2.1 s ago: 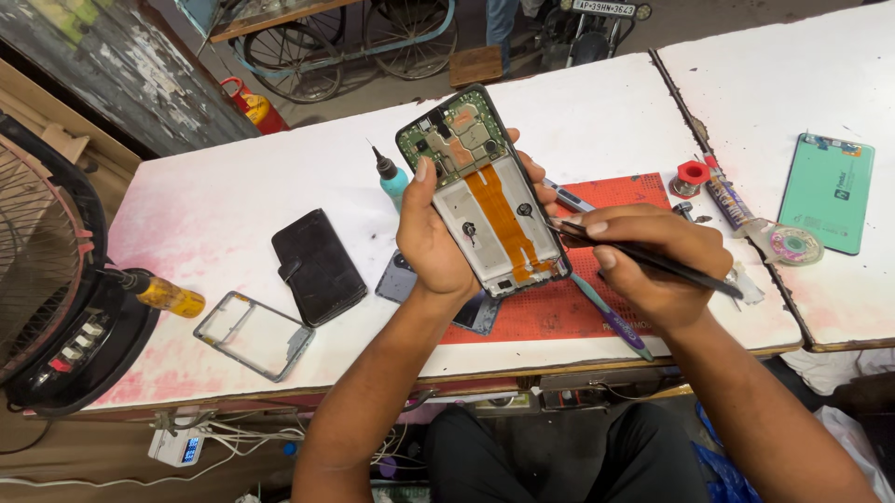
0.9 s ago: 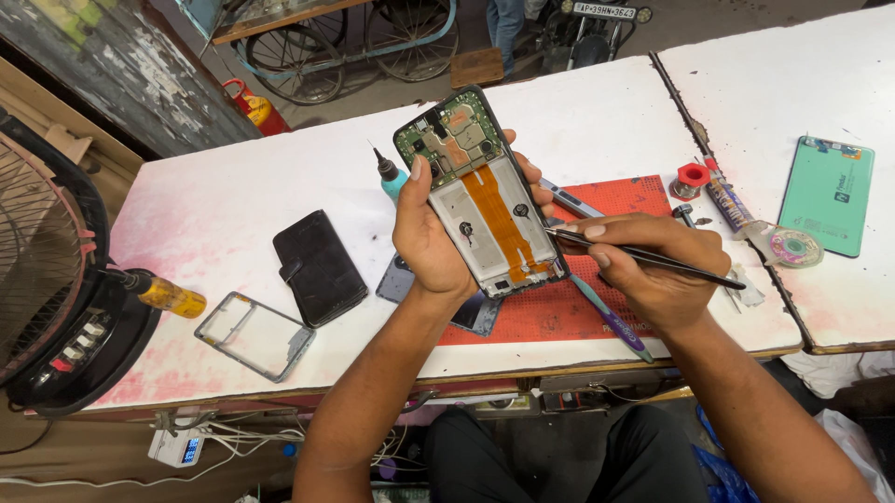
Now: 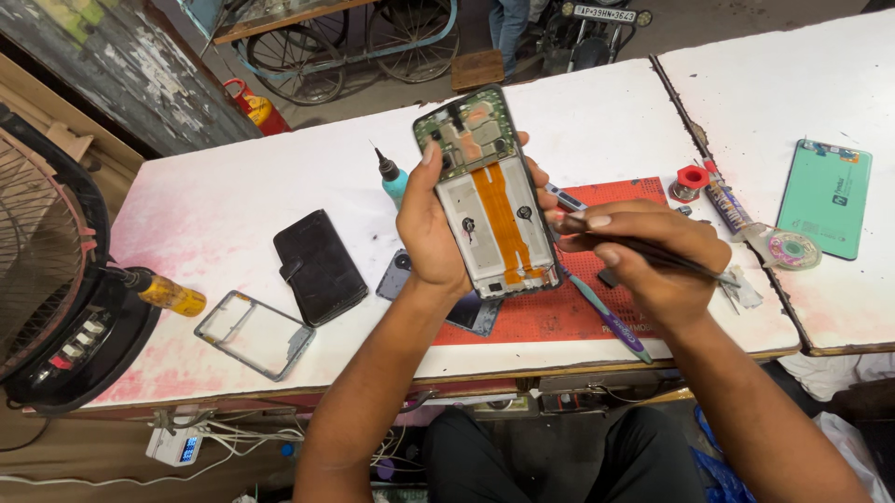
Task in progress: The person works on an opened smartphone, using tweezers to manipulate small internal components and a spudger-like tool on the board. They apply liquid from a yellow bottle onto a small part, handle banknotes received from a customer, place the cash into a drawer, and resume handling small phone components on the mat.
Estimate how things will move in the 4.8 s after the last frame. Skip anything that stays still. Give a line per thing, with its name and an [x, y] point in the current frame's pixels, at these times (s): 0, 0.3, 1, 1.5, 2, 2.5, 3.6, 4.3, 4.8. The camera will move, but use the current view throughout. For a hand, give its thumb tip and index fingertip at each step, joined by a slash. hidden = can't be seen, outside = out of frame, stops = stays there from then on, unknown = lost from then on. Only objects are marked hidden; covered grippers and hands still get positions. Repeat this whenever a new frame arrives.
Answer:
opened smartphone with orange flex cable: [488, 191] [505, 197] [450, 199] [506, 230] [477, 221] [439, 201] [484, 228] [494, 226] [463, 212]
black tweezers: [650, 250] [627, 251] [551, 222] [564, 222] [595, 222] [620, 209] [604, 207] [597, 205] [620, 191]
left hand: [427, 145]/[523, 134] [443, 131]/[531, 151] [409, 233]/[459, 159] [487, 305]/[501, 182] [445, 285]/[484, 176] [353, 160]/[471, 150] [478, 199]/[514, 186] [491, 212]/[510, 200] [458, 182]/[487, 161]
right hand: [601, 248]/[598, 222] [560, 248]/[563, 225] [507, 225]/[523, 204] [518, 229]/[545, 204] [542, 231]/[572, 205] [577, 203]/[600, 190] [547, 210]/[569, 179] [552, 205]/[566, 180] [572, 182]/[569, 157]

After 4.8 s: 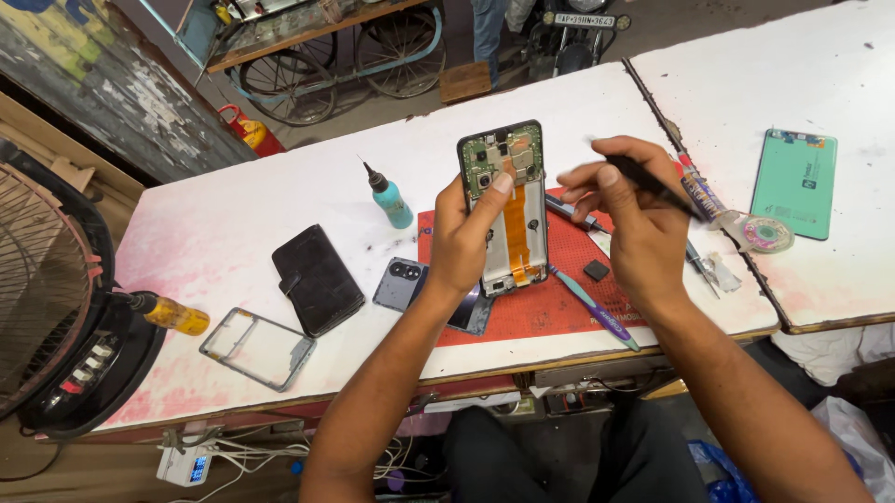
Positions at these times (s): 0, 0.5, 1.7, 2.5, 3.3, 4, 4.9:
opened smartphone with orange flex cable: [506, 207] [507, 211] [531, 229] [523, 221] [524, 228] [531, 236] [525, 230]
black tweezers: [647, 179] [638, 180] [640, 187] [611, 210] [626, 190] [638, 187] [627, 194]
left hand: [503, 180]/[524, 161] [503, 184]/[520, 143] [531, 211]/[505, 132] [525, 205]/[485, 131] [516, 210]/[508, 125] [537, 223]/[523, 133] [524, 208]/[511, 127]
right hand: [604, 174]/[600, 152] [586, 182]/[587, 168] [580, 191]/[584, 182] [556, 217]/[559, 195] [570, 197]/[569, 185] [581, 189]/[582, 181] [567, 199]/[570, 188]

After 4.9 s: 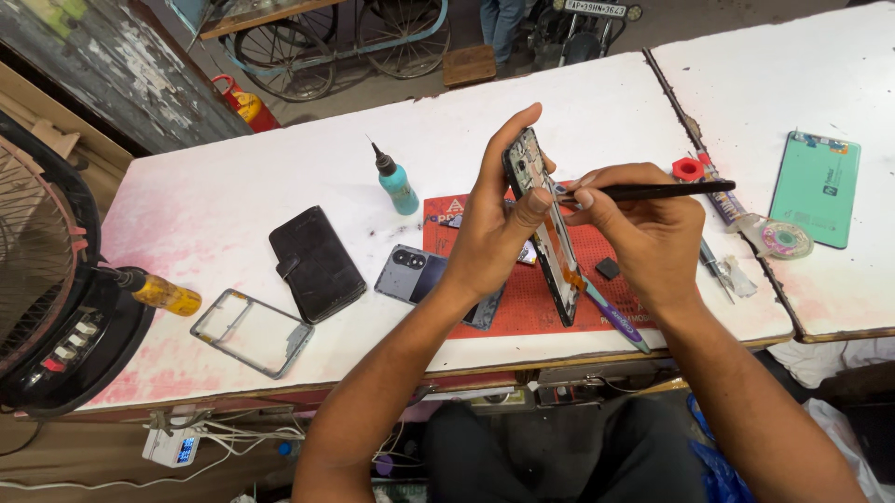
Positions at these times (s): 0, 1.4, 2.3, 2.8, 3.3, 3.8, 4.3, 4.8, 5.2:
opened smartphone with orange flex cable: [541, 224] [491, 186] [464, 203] [475, 207] [485, 210] [490, 180] [492, 185] [539, 173] [558, 216]
black tweezers: [646, 191] [633, 198] [659, 210] [617, 213] [620, 208] [645, 231] [656, 227] [710, 180] [705, 172]
left hand: [544, 201]/[531, 115] [450, 142]/[461, 66] [377, 163]/[443, 74] [409, 202]/[447, 87] [433, 213]/[449, 87] [412, 149]/[442, 91] [425, 163]/[443, 106] [470, 163]/[472, 87] [516, 185]/[530, 155]
right hand: [584, 193]/[587, 182] [571, 215]/[570, 205] [605, 200]/[602, 184] [569, 241]/[564, 200] [569, 241]/[567, 200] [587, 239]/[613, 197] [598, 232]/[627, 193] [648, 176]/[681, 145] [639, 166]/[668, 131]

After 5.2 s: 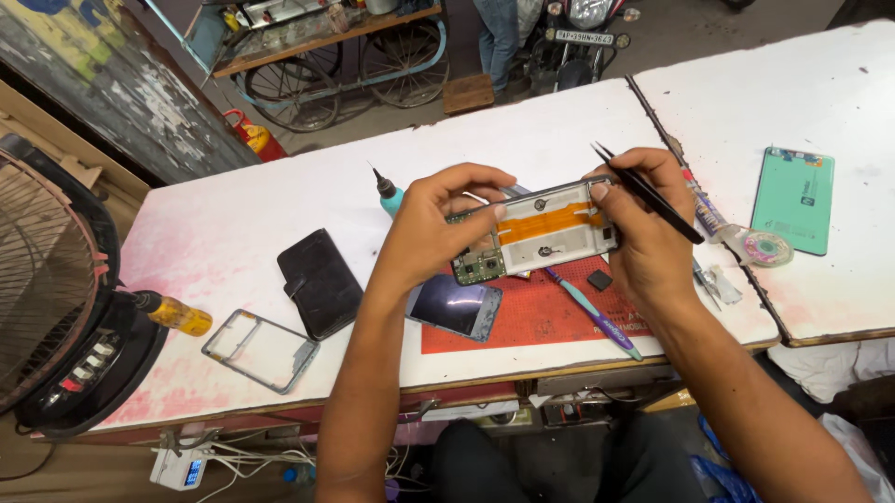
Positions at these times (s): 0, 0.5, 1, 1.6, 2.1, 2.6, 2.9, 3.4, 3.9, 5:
opened smartphone with orange flex cable: [534, 232] [543, 228] [544, 203] [558, 212] [563, 216] [566, 213] [566, 210] [563, 214] [543, 244] [548, 242]
black tweezers: [649, 194] [646, 191] [644, 175] [639, 183] [644, 186] [646, 187] [647, 186] [645, 190] [620, 207] [625, 206]
left hand: [498, 208]/[508, 183] [503, 211]/[513, 190] [497, 204]/[506, 190] [521, 212]/[529, 198] [526, 213]/[531, 200] [528, 222]/[538, 200] [529, 217]/[535, 198] [533, 210]/[526, 198] [525, 198]/[516, 166] [523, 187]/[518, 167]
right hand: [597, 190]/[618, 162] [595, 188]/[614, 162] [618, 187]/[620, 140] [591, 205]/[600, 137] [595, 212]/[591, 139] [596, 208]/[596, 139] [597, 208]/[597, 138] [594, 219]/[591, 143] [577, 236]/[560, 171] [596, 232]/[566, 170]

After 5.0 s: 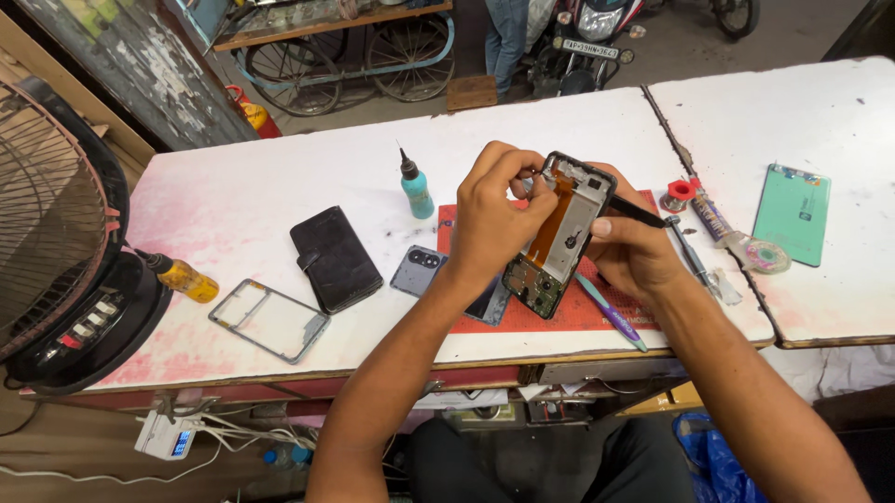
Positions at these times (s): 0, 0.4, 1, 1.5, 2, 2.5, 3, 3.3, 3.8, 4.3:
opened smartphone with orange flex cable: [558, 233] [561, 229] [567, 247] [564, 252] [558, 251] [560, 252] [560, 256] [561, 252] [560, 251] [556, 246]
black tweezers: [626, 208] [638, 193] [638, 206] [634, 207] [636, 213] [660, 209] [643, 230] [641, 226] [641, 224] [623, 226]
left hand: [541, 183]/[540, 165] [541, 184]/[539, 168] [562, 204]/[564, 187] [569, 207]/[569, 189] [566, 205]/[574, 188] [564, 215]/[576, 194] [557, 211]/[571, 195] [560, 211]/[573, 191] [560, 210]/[574, 189] [554, 205]/[567, 188]
right hand: [601, 227]/[578, 173] [612, 197]/[617, 165] [586, 202]/[620, 172] [585, 203]/[620, 173] [585, 205]/[622, 178] [617, 198]/[646, 171] [618, 199]/[629, 182] [618, 192]/[628, 178] [619, 190]/[630, 176] [605, 202]/[617, 187]

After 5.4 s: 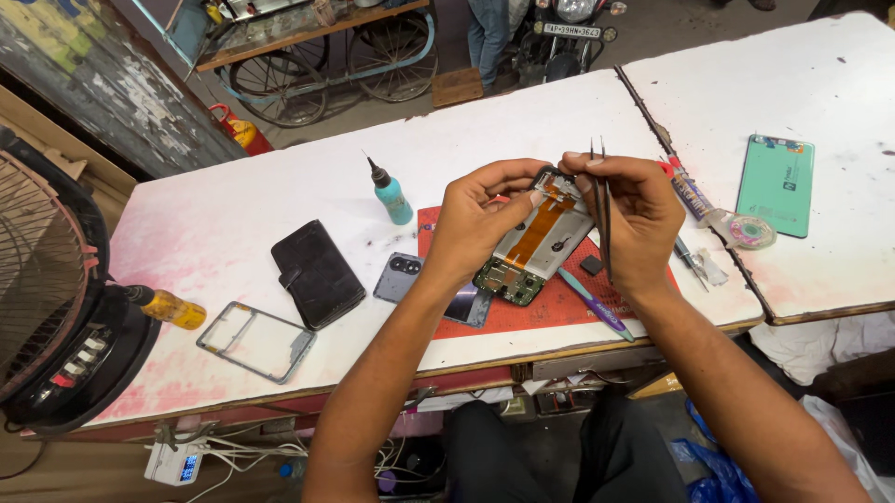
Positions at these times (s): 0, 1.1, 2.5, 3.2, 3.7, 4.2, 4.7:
opened smartphone with orange flex cable: [537, 235] [505, 200] [503, 196] [465, 139] [450, 140] [455, 142] [457, 137]
black tweezers: [603, 210] [636, 143] [624, 229] hidden hidden hidden hidden
purple and teal toothbrush: [587, 296] [587, 296] [587, 296] [587, 296] [586, 281] [578, 277] [578, 277]
small green circuit board: hidden hidden hidden [512, 244] [512, 244] [517, 244] [538, 174]
black plastic board cover: hidden [537, 227] [537, 227] [537, 227] [537, 227] [501, 216] [506, 219]
left hand: [538, 201]/[546, 172] [493, 159]/[483, 116] [490, 158]/[486, 116] [452, 132]/[441, 103] [428, 129]/[416, 109] [437, 130]/[423, 110] [436, 128]/[424, 100]
right hand: [584, 184]/[594, 167] [586, 163]/[585, 170] [568, 134]/[570, 121] [527, 200]/[525, 187] [552, 234]/[528, 223] [530, 251]/[511, 228] [550, 175]/[560, 173]

